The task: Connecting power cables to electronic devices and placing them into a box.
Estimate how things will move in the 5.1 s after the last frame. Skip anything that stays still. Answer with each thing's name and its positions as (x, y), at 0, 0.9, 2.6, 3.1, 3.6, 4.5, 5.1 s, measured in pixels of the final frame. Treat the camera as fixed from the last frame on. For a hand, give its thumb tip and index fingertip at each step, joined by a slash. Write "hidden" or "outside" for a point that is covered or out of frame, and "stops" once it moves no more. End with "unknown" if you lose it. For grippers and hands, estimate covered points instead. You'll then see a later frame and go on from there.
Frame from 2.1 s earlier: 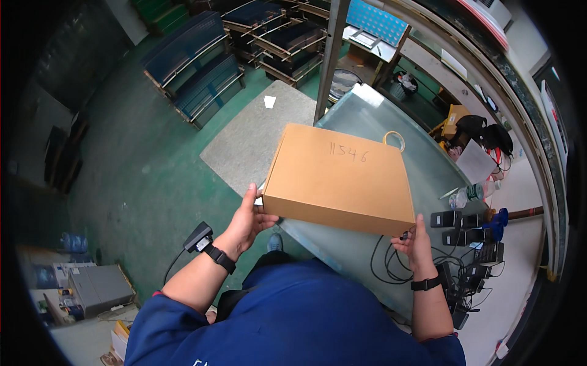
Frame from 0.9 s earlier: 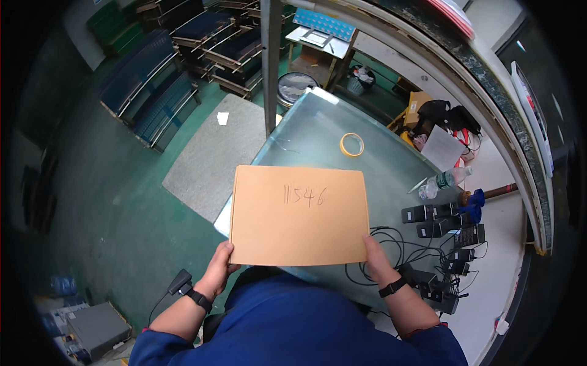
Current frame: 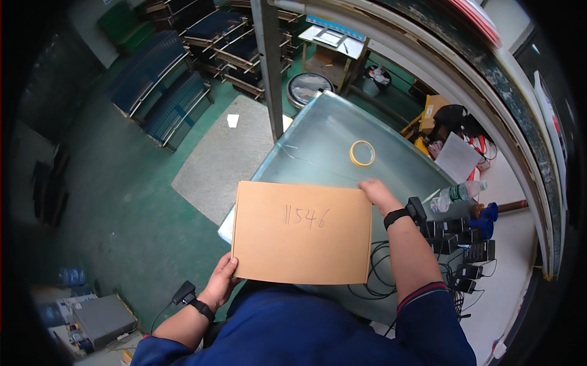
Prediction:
cardboard box marked 11546: (302, 232) (314, 232) (295, 283) stops
black mesh waist bag: hidden hidden (297, 249) (295, 253) (305, 268) (300, 264) (291, 260)
left hand: (233, 258)/(240, 253) (230, 258)/(239, 253) (232, 255)/(240, 239) (271, 238)/(275, 210) (282, 255)/(304, 247) (254, 215)/(268, 203) (268, 225)/(274, 216)
right hand: (358, 183)/(358, 184) (421, 200)/(419, 204) (303, 252)/(295, 232) (298, 275)/(300, 270) (314, 229)/(309, 208) (314, 240)/(308, 231) (317, 288)/(300, 250)

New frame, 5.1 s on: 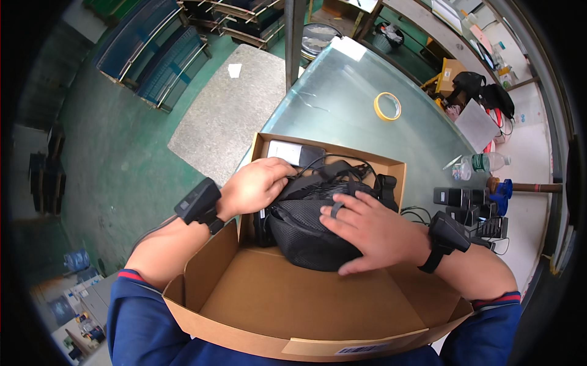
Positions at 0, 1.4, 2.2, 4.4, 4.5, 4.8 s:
black mesh waist bag: (316, 229) (370, 129) (453, 138) (334, 121) stops
black cap with attached device: (263, 229) (330, 198) (295, 148) (317, 185) stops
left hand: (287, 184)/(293, 173) (293, 198)/(295, 191) (262, 172)/(267, 163) (273, 180)/(277, 172) stops
right hand: (346, 262)/(328, 216) (414, 161)/(409, 150) (465, 172)/(456, 152) (359, 242)/(361, 232) (357, 241)/(359, 231) (352, 240)/(349, 233)

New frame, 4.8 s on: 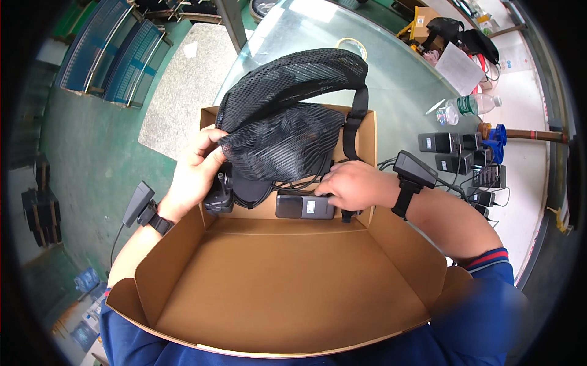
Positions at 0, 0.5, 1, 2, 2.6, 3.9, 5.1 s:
cardboard box marked 11546: (289, 232) (289, 232) (289, 232) (289, 232) (289, 232) (289, 221) (292, 183)
black mesh waist bag: (290, 78) (291, 79) (290, 79) (306, 138) (302, 214) (297, 192) (297, 192)
black cap with attached device: (277, 146) (277, 149) (277, 148) (287, 209) (267, 167) (267, 167) hidden
left hand: (227, 149)/(230, 139) (228, 148)/(231, 139) (227, 149)/(231, 137) (228, 197)/(237, 190) (225, 230)/(240, 220) (154, 195)/(185, 188) (182, 214)/(193, 202)
right hand: (332, 201)/(327, 194) (336, 204)/(335, 194) (338, 203)/(339, 193) (367, 121)/(366, 81) (356, 210)/(338, 191) (385, 206)/(368, 201) (393, 213)/(384, 209)

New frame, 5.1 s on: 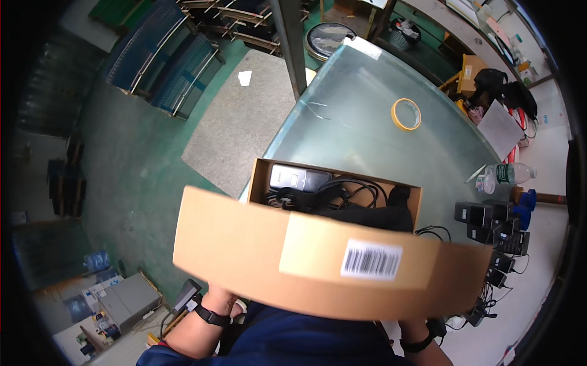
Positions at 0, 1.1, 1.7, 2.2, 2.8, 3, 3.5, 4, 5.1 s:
cardboard box marked 11546: (332, 242) (338, 213) (339, 209) (333, 216) (337, 206) (337, 205) (335, 207) (335, 208) (331, 205)
left hand: (220, 249)/(231, 239) (222, 162)/(251, 159) (244, 150)/(263, 152) (257, 148)/(252, 153) (252, 150)/(263, 146) (255, 150)/(264, 147) (252, 149)/(259, 148) (248, 148)/(253, 145) (258, 140)/(259, 133)
right hand: (417, 278)/(410, 272) (454, 189)/(434, 172) (439, 172)/(431, 156) (422, 169)/(416, 166) (430, 170)/(415, 163) (427, 170)/(415, 163) (421, 164)/(410, 159) (421, 160)/(410, 157) (426, 160)/(417, 153)

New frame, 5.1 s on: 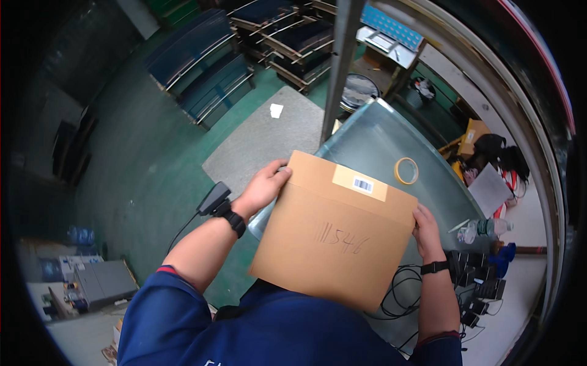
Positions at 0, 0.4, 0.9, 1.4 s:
left hand: (289, 169)/(289, 163) (291, 169)/(292, 169) (288, 168)/(291, 170) (290, 172)/(291, 176)

